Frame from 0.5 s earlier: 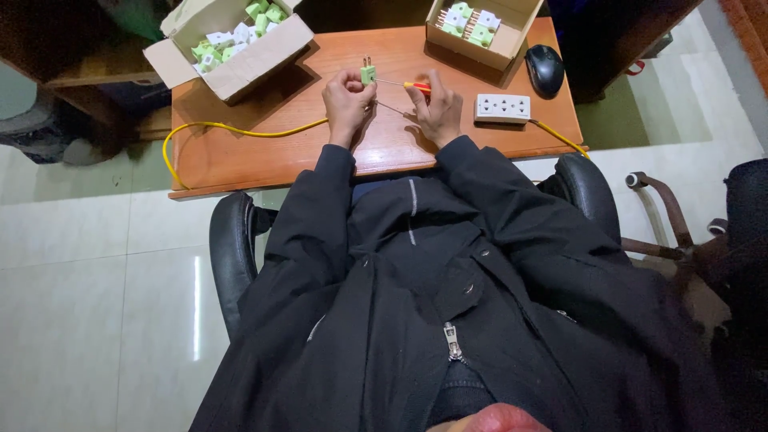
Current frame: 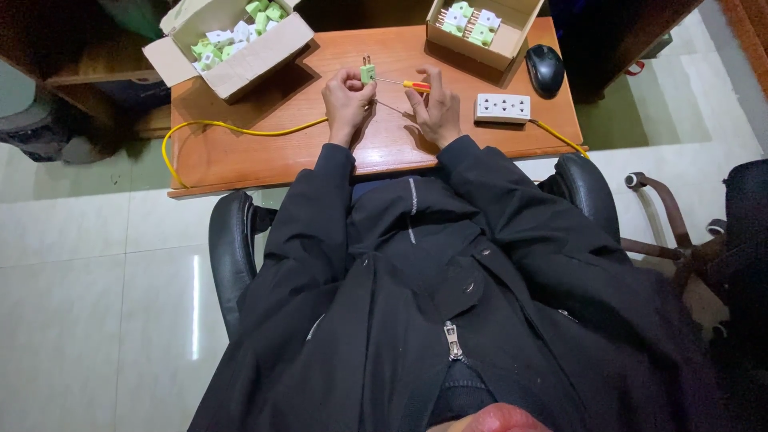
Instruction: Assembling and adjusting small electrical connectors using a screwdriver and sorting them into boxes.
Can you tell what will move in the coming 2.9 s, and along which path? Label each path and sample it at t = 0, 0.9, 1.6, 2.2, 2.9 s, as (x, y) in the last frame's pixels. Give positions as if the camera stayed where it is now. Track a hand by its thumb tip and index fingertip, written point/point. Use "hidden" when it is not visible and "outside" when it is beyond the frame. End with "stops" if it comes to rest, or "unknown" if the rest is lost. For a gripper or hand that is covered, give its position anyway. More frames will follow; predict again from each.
right hand: (408, 86)/(417, 74) (408, 87)/(416, 76) (407, 85)/(418, 91) (406, 88)/(412, 80) (407, 87)/(416, 89)

